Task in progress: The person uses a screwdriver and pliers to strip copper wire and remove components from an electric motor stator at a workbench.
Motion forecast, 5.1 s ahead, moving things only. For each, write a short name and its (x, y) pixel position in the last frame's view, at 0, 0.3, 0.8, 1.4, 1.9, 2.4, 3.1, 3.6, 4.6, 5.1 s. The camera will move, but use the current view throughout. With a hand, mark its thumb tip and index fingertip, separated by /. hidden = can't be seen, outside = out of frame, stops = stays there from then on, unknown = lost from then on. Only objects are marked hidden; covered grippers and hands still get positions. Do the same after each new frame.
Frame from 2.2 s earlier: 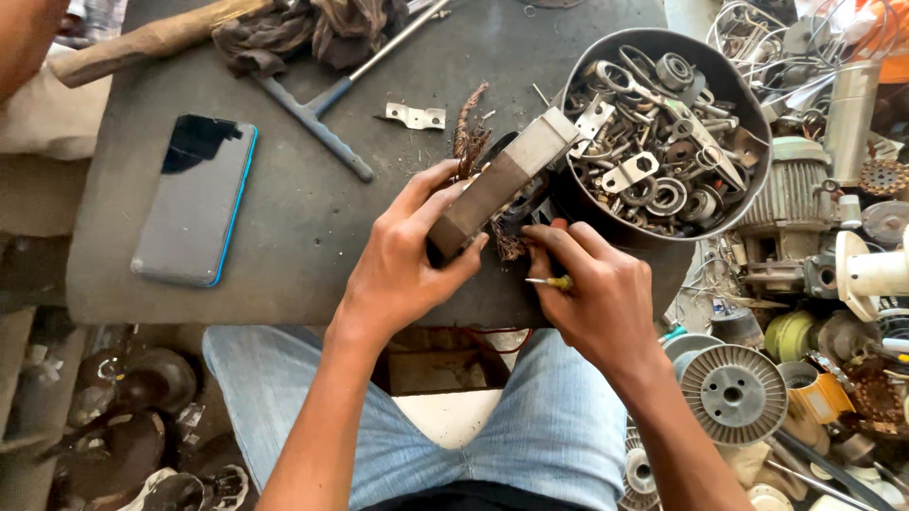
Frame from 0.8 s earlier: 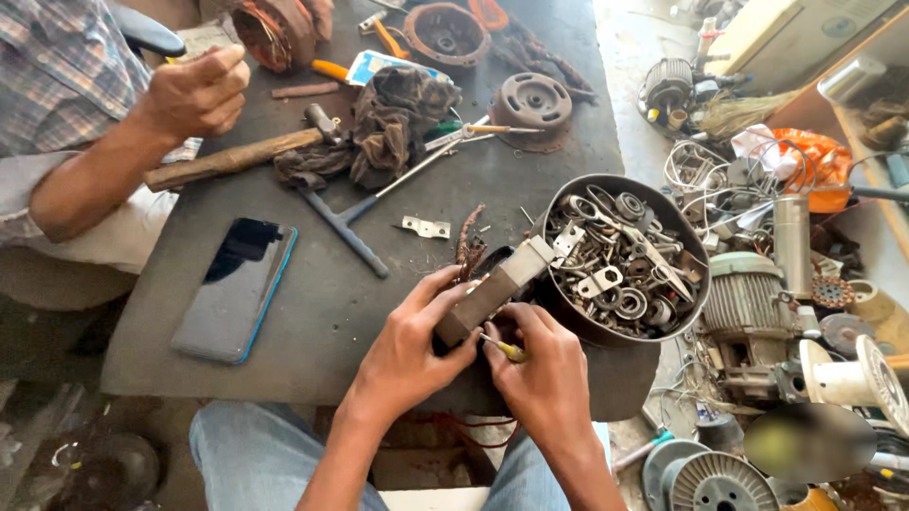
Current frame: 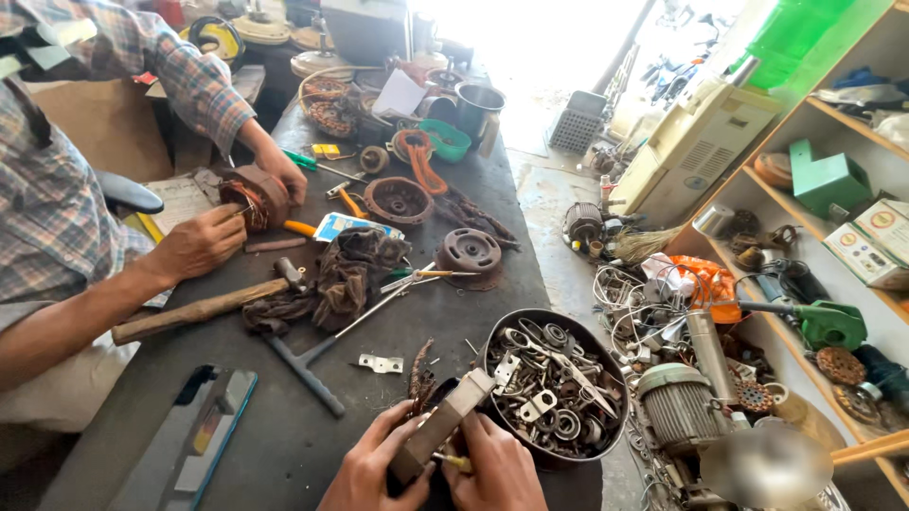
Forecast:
grey metal motor stator: (442, 424) (440, 421) (447, 415) (448, 413) (448, 410) (453, 408) (446, 411) (447, 410) (455, 414) (455, 408)
small yellow screwdriver: (459, 463) (459, 455) (467, 442) (471, 422) (465, 414) (461, 423) (454, 437) (486, 427) (488, 468) (474, 442)
left hand: (426, 473)/(422, 414) (426, 467)/(421, 412) (432, 460)/(424, 410) (433, 461)/(426, 406) (436, 458)/(427, 405) (439, 460)/(430, 388) (437, 464)/(431, 424) (438, 462)/(435, 422) (447, 478)/(443, 383) (446, 461)/(438, 387)
right hand: (450, 460)/(454, 404) (452, 458)/(451, 408) (451, 445)/(455, 423) (454, 428)/(452, 406) (471, 437)/(463, 428) (446, 427)/(454, 420) (452, 437)/(468, 423) (458, 424)/(459, 425) (467, 456)/(468, 434) (462, 452)/(467, 434)

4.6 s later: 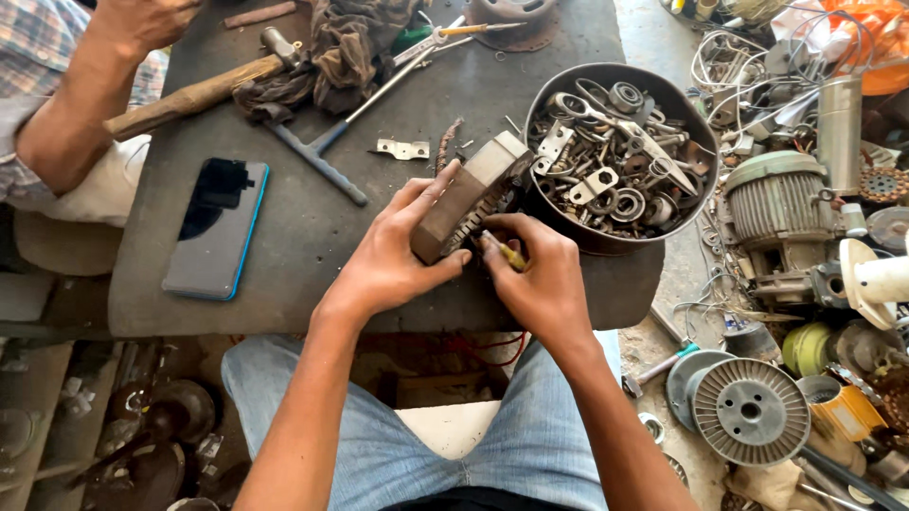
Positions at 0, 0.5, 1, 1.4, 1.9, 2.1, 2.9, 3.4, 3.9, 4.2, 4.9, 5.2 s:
small yellow screwdriver: (510, 255) (495, 229) (487, 214) (485, 201) (491, 195) (497, 213) (529, 252) (549, 276) (599, 338) (573, 292) (557, 291) (583, 275)
red-handled pliers: (522, 293) (522, 293) (522, 293) (522, 293) (522, 293) (522, 293) (522, 293) (522, 293) (559, 301) (533, 261) (521, 260) (531, 264)
left hand: (462, 263)/(456, 160) (459, 246)/(447, 163) (458, 246)/(446, 163) (455, 245)/(446, 167) (456, 241)/(448, 166) (456, 242)/(449, 162) (458, 241)/(454, 177) (462, 247)/(462, 196) (460, 243)/(453, 185) (461, 241)/(452, 181) (460, 242)/(450, 173) (459, 240)/(449, 174)
right hand: (485, 243)/(488, 221) (479, 239)/(488, 221) (483, 226)/(489, 213) (482, 211)/(493, 209) (491, 208)/(501, 208) (488, 224)/(493, 214) (500, 215)/(486, 198) (507, 283)/(554, 253) (573, 347)/(571, 325) (573, 300)/(553, 270) (558, 293)/(550, 271) (568, 301)/(555, 294)

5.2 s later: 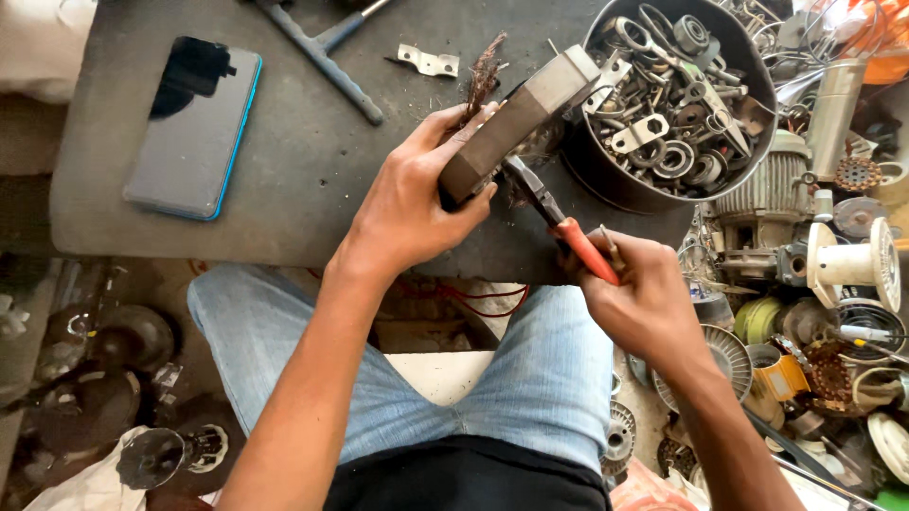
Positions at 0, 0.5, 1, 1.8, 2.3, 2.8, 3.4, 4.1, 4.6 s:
small yellow screwdriver: (612, 248) (615, 251) (599, 272) (589, 275) (585, 260) (618, 255) (607, 240) (627, 250) (596, 261)
red-handled pliers: (568, 230) (563, 228) (570, 231) (571, 233) (570, 227) (562, 233) (555, 227) (601, 221) (589, 231)
left hand: (487, 189)/(492, 104) (489, 196)/(493, 112) (490, 196)/(496, 106) (489, 196)/(495, 104) (487, 193)/(492, 99) (486, 197)/(490, 115) (491, 205)/(506, 134) (491, 207)/(498, 154) (488, 201)/(498, 136)
right hand: (590, 275)/(576, 264) (577, 275)/(552, 246) (594, 273)/(577, 235) (583, 264)/(581, 241) (594, 268)/(588, 242) (580, 288)/(555, 249) (571, 272)/(549, 245) (594, 271)/(588, 246) (596, 274)/(579, 233)

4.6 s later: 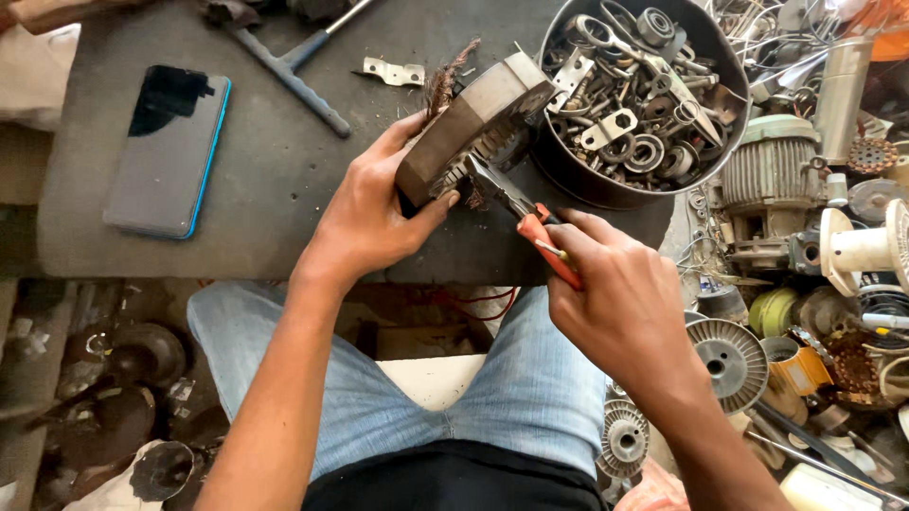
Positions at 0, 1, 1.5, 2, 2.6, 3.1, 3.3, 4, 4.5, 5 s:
grey metal motor stator: (474, 129) (475, 135) (461, 126) (467, 129) (464, 135) (463, 131) (465, 135) (456, 143) (459, 137) (427, 156)
small yellow screwdriver: (560, 254) (586, 317) (567, 268) (521, 239) (519, 213) (575, 247) (593, 314) (544, 267) (543, 260) outside
red-handled pliers: (535, 223) (561, 291) (539, 223) (509, 194) (490, 192) (530, 220) (558, 281) (540, 219) (542, 217) (522, 238)
left hand: (449, 201)/(452, 136) (450, 203)/(453, 137) (460, 187)/(442, 141) (463, 192)/(450, 148) (457, 190)/(447, 108) (454, 187)/(394, 123) (454, 199)/(413, 121) (413, 157)/(459, 100) (443, 149)/(448, 86) (411, 162)/(470, 57)
right hand: (560, 266)/(541, 227) (583, 320)/(572, 296) (561, 259)/(552, 226) (544, 238)/(538, 196) (531, 230)/(509, 205) (578, 274)/(549, 226) (581, 326)/(568, 278) (522, 245)/(542, 215) (524, 244)/(545, 213) outside

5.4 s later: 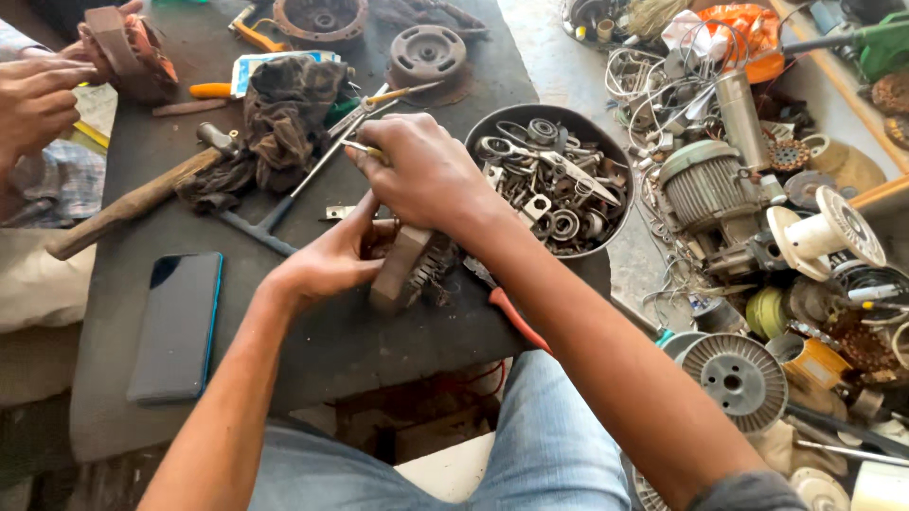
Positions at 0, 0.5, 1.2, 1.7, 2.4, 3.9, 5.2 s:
grey metal motor stator: (409, 263) (405, 255) (403, 257) (402, 259) (412, 254) (415, 263) (429, 234)
small yellow screwdriver: (372, 152) (361, 147) (355, 144) (358, 149) (362, 137) hidden (435, 267)
left hand: (391, 269)/(389, 177) (394, 237)/(381, 196) (380, 259)/(360, 228) (347, 251)/(378, 237) (390, 258)/(387, 233) (438, 294)/(386, 247) (429, 285)/(416, 250)
right hand: (352, 151)/(367, 148) (356, 150)/(367, 147) (356, 155)/(366, 147) (360, 156)/(369, 151) (357, 145)/(364, 136) (404, 147)/(417, 138) (455, 295)/(435, 262)

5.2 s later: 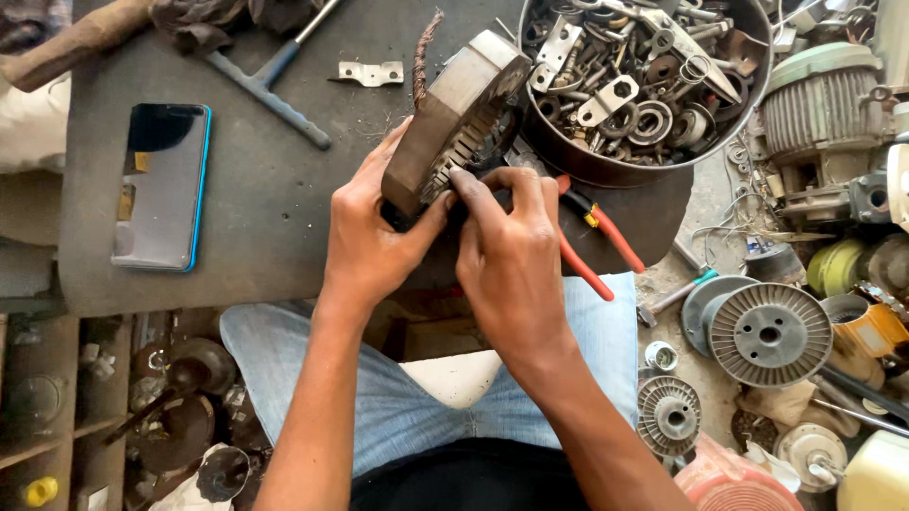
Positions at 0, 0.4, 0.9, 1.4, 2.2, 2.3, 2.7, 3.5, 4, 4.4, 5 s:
small yellow screwdriver: (457, 175) (463, 178) (515, 175) (484, 168) (485, 192) (484, 199) (469, 204) (460, 190) (453, 209) (477, 218) (493, 167)
left hand: (447, 197)/(436, 145) (444, 195)/(429, 140) (440, 196)/(410, 132) (447, 202)/(410, 128) (447, 195)/(419, 132) (447, 194)/(424, 136) (444, 199)/(423, 135) (444, 186)/(426, 144) (441, 188)/(424, 142) (443, 188)/(421, 138) (443, 194)/(410, 131)
right hand: (478, 216)/(457, 167) (481, 214)/(468, 160) (505, 195)/(513, 159) (501, 173)/(497, 154) (483, 201)/(487, 173) (476, 203)/(482, 175) (456, 199)/(467, 181) (455, 194)/(481, 162) (441, 198)/(473, 177) (469, 213)/(511, 186) (476, 150)/(492, 128)

